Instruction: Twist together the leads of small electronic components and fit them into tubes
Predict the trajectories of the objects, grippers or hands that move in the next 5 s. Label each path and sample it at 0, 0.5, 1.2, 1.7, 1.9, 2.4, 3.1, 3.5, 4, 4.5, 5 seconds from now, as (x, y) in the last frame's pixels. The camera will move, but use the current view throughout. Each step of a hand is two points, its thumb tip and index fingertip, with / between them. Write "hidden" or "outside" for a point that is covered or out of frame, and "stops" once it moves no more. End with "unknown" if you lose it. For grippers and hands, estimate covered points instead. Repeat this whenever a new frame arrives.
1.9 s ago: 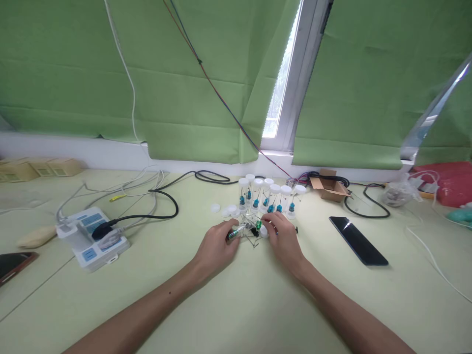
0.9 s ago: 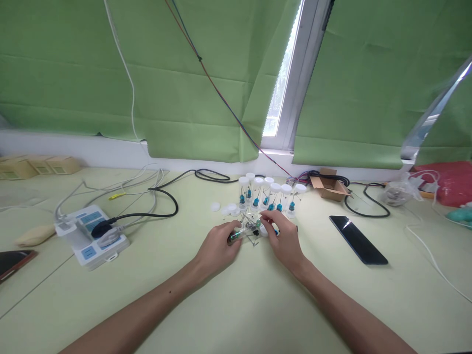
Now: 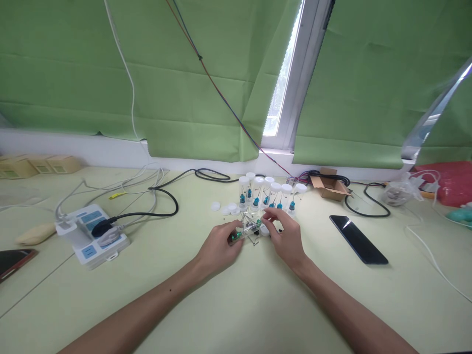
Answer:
green component with wire leads: (237, 235) (236, 232) (232, 231) (234, 234) (235, 236) (235, 237) (237, 239) (239, 242) stops
clear plastic tube: (244, 229) (242, 226) (239, 225) (241, 228) (243, 231) (244, 232) (247, 234) (250, 238) stops
white plastic cap: (264, 230) (264, 230) (265, 224) (264, 214) (262, 215) (262, 217) (266, 223) (269, 229) stops
left hand: (241, 238)/(245, 230) (244, 233)/(244, 228) (242, 229)/(238, 229) (244, 234)/(244, 229) (243, 236)/(247, 229) (243, 238)/(248, 231) (242, 243)/(250, 233) (242, 246)/(253, 237) (242, 248)/(254, 238) (241, 249)/(253, 244) (241, 249)/(253, 243)
right hand: (267, 219)/(264, 213) (271, 216)/(265, 215) (265, 227)/(260, 222) (267, 215)/(263, 211) (265, 217)/(261, 213) (264, 218)/(258, 213) (259, 223)/(258, 224) (256, 227)/(258, 230) (257, 226)/(258, 230) (256, 227)/(258, 232) (258, 225)/(263, 236)

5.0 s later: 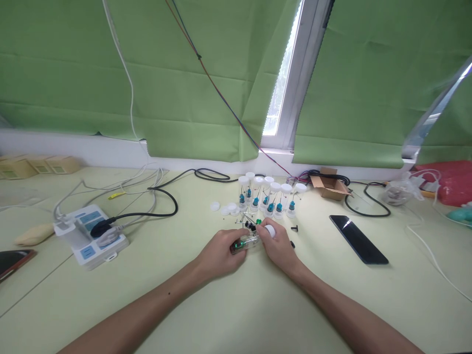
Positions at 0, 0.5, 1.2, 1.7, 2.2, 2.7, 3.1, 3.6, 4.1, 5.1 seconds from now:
left hand: (240, 249)/(252, 243) (239, 249)/(253, 242) (241, 250)/(253, 240) (242, 249)/(254, 240) (241, 249)/(252, 244) (250, 245)/(253, 232) (252, 244)/(253, 233) (254, 243)/(254, 238) stops
right hand: (258, 225)/(262, 236) (261, 223)/(262, 236) (263, 223)/(263, 234) (264, 223)/(264, 234) (264, 223)/(265, 235) (265, 217)/(268, 233) (256, 224)/(260, 224) (261, 221)/(265, 233) stops

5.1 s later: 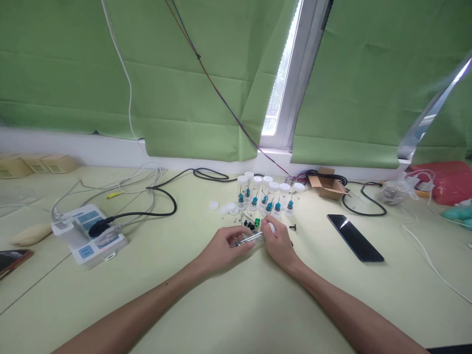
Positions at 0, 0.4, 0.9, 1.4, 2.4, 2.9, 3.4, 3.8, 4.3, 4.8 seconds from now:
white plastic cap: (271, 228) (271, 228) (271, 228) (271, 229) (266, 219) (270, 228) stops
left hand: (253, 243)/(253, 240) (253, 244)/(254, 239) (254, 244)/(253, 239) (254, 244)/(254, 241) (248, 226)/(251, 233) (243, 221)/(250, 232) (246, 226)/(252, 238) (249, 229)/(251, 245) (255, 243)/(253, 246) (251, 248)/(254, 238)
right hand: (263, 220)/(267, 233) (264, 221)/(266, 233) (264, 221)/(267, 234) (264, 221)/(266, 234) (254, 225)/(256, 210) (259, 221)/(260, 230) (263, 221)/(265, 233) (263, 222)/(264, 234) (263, 222)/(264, 234) (259, 226)/(261, 232)

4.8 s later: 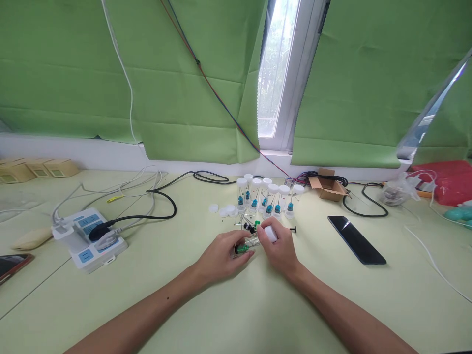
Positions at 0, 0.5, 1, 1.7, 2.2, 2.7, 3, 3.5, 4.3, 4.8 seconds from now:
green component with wire leads: (242, 249) (243, 252) (243, 252) (236, 237) (220, 219) (219, 221) (217, 222) (236, 232) (247, 235) (247, 236)
clear plastic tube: (253, 243) (254, 245) (254, 245) (244, 228) (220, 211) (212, 211) (215, 213) (228, 224) (237, 233) (237, 234)
white plastic cap: (270, 234) (271, 234) (271, 234) (253, 214) (220, 199) (211, 199) (213, 200) (216, 205) (216, 223) (216, 223)
left hand: (251, 251)/(254, 241) (252, 254)/(255, 241) (251, 255)/(255, 245) (247, 236)/(245, 232) (229, 216)/(224, 217) (224, 211)/(210, 197) (219, 207)/(219, 191) (227, 209)/(224, 199) (228, 217)/(224, 228) (224, 216)/(216, 231)
right hand: (259, 228)/(261, 235) (262, 227)/(264, 238) (262, 228)/(264, 238) (259, 229)/(264, 218) (259, 225)/(260, 224) (258, 225)/(259, 232) (259, 224)/(258, 234) (245, 241)/(246, 227) (242, 246)/(243, 237) (243, 246)/(243, 239)

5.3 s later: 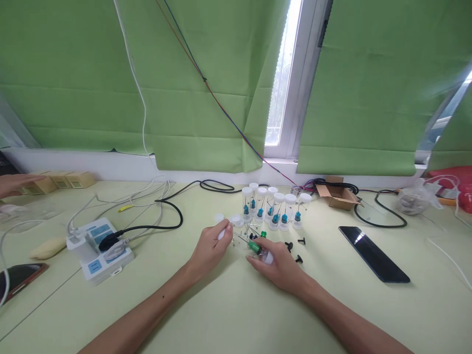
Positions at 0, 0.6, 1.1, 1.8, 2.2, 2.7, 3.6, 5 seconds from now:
green component with wire leads: (254, 247) (258, 246) (257, 245) (226, 210) (232, 197) (238, 208) stops
clear plastic tube: (244, 244) (247, 242) (247, 241) (220, 207) (230, 193) (236, 203) stops
white plastic cap: (222, 233) (226, 230) (229, 227) (206, 195) (224, 184) (232, 190) (237, 190) (237, 190)
left hand: (231, 226)/(222, 241) (242, 233)/(238, 225) (243, 232)/(241, 222) (220, 201)/(207, 190) (231, 189)/(225, 180) (237, 196)/(234, 187) (225, 228)/(231, 223) (251, 248)/(255, 253)
right hand: (250, 258)/(249, 250) (251, 256)/(253, 251) (251, 256)/(254, 255) (254, 260)/(249, 262) (255, 261)/(253, 270) (256, 261)/(253, 270) (256, 261)/(253, 272) (272, 233)/(266, 230)

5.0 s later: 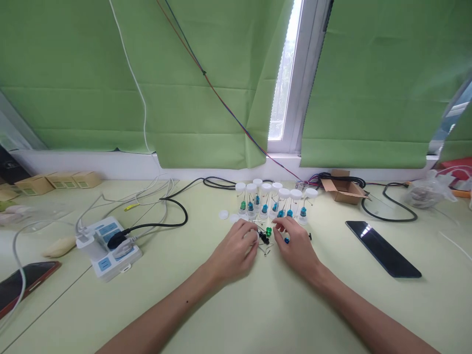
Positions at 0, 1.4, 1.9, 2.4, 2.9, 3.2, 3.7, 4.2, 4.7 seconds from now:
left hand: (256, 244)/(260, 248) (256, 252)/(261, 254) (262, 252)/(262, 257) (262, 252)/(264, 255) (259, 249)/(259, 251) (259, 248)/(259, 252) stops
right hand: (277, 228)/(271, 226) (275, 250)/(260, 246) (275, 249)/(263, 251) (274, 246)/(263, 246) (271, 247)/(267, 247) stops

